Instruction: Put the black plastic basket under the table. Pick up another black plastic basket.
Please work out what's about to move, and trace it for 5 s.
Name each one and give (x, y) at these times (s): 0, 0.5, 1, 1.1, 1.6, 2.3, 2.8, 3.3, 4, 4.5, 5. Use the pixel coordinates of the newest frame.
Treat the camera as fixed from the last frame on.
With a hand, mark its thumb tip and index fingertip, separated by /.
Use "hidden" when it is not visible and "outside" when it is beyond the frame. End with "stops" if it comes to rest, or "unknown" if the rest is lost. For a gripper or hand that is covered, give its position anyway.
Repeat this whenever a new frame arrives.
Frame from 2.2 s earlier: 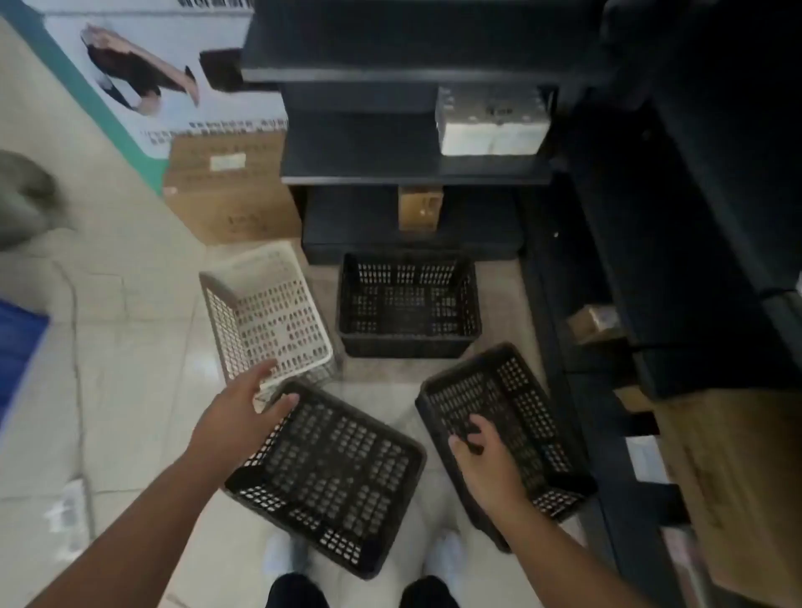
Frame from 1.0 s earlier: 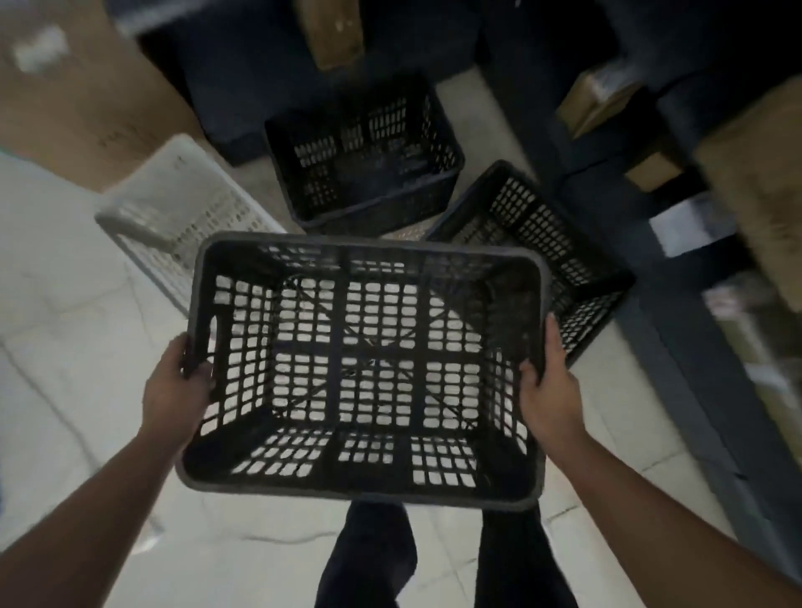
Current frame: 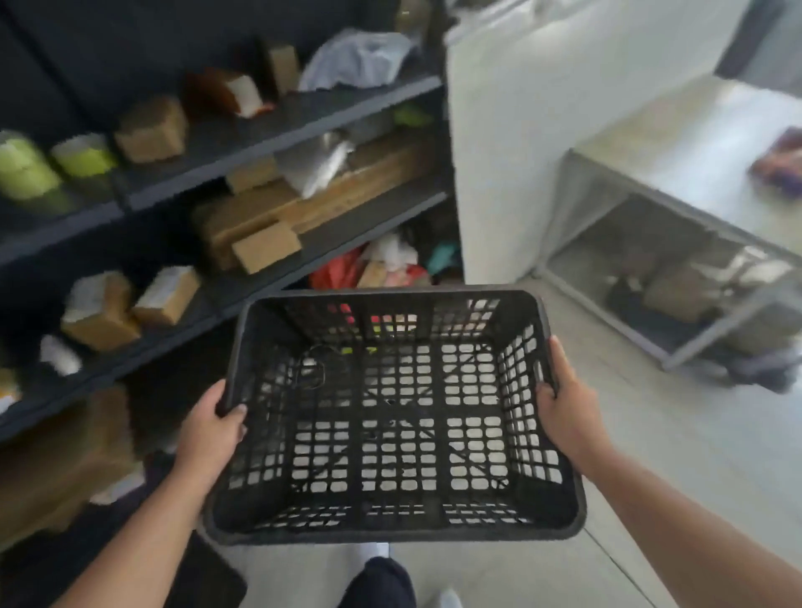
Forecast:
black plastic basket: (396, 416) (585, 330) (628, 330) (622, 335) (589, 359) (585, 369) stops
left hand: (242, 407)/(233, 380) (483, 266)/(486, 250) (561, 275)/(563, 263) (560, 283)/(565, 274) (541, 319)/(545, 315) (570, 290)/(565, 276) (514, 240)/(501, 218) (195, 479)/(138, 474) outside outside outside
right hand: (545, 385)/(553, 334) (745, 380)/(779, 348) (731, 373)/(757, 361) (714, 374)/(738, 363) (655, 392)/(670, 382) (659, 333)/(678, 330) (577, 236)/(579, 216) (288, 345)/(274, 314) (29, 574)/(18, 546) (117, 575)/(117, 547) (138, 574)/(146, 544)

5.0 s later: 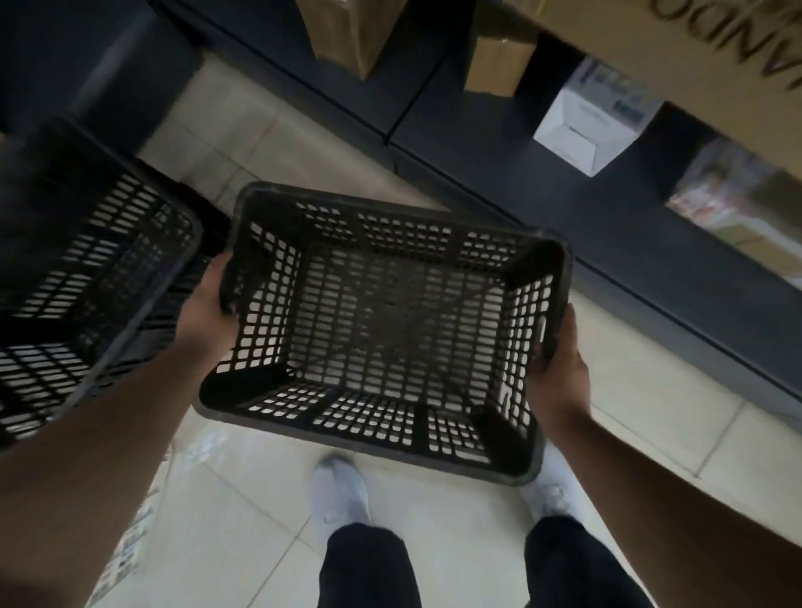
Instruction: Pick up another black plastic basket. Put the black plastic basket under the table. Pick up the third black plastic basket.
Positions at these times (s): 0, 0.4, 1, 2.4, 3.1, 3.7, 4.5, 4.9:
black plastic basket: (388, 328) (444, 487) hidden hidden outside outside outside outside
left hand: (241, 299)/(231, 251) (21, 429)/outside unknown
right hand: (532, 342)/(565, 302) outside unknown

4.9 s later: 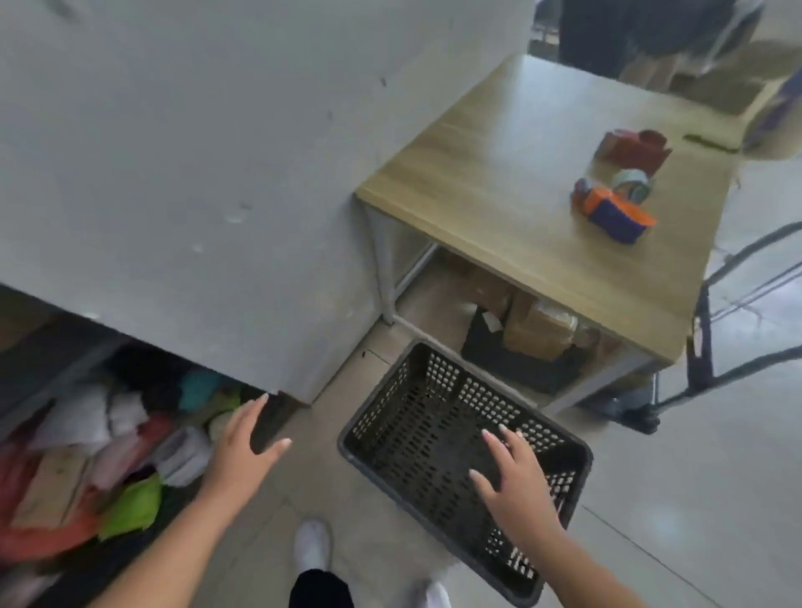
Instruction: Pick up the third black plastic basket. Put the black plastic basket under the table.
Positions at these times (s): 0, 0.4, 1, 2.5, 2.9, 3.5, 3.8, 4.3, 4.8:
left hand: (287, 446)/(266, 402) outside unknown
right hand: (466, 472)/(484, 432) outside/(86, 515) unknown

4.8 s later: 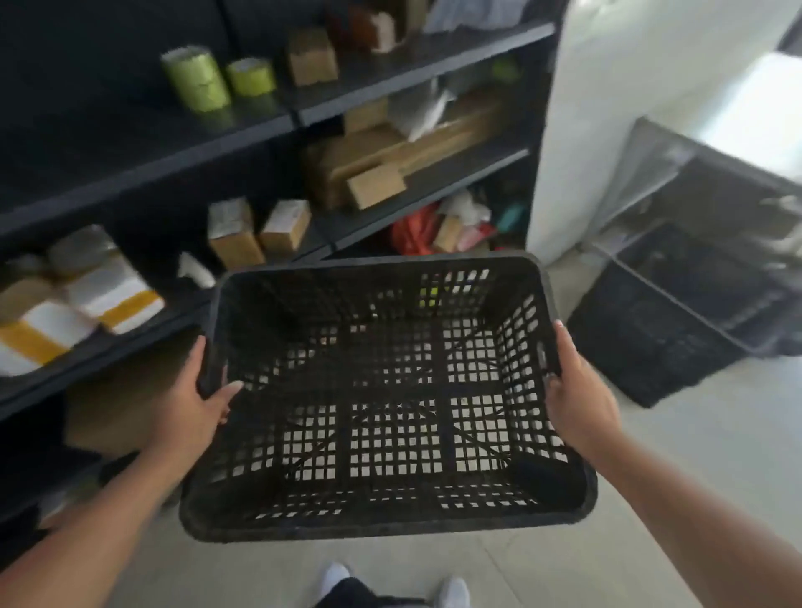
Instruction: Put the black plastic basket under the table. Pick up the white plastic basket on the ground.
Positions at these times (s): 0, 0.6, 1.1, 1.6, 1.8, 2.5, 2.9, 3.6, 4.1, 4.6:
black plastic basket: (388, 399) (662, 267) (764, 225) (742, 242) (742, 247) (737, 246) (737, 246) hidden hidden hidden
left hand: (238, 383)/(200, 334) (559, 175)/(562, 140) (692, 141)/(708, 119) (690, 167)/(696, 151) (685, 175)/(691, 160) (691, 170)/(688, 152) (712, 148)/(691, 126) (426, 410)/(364, 404) outside outside
right hand: (556, 377)/(559, 318) outside outside outside outside outside outside (530, 257)/(505, 215) (220, 565)/(158, 516) outside

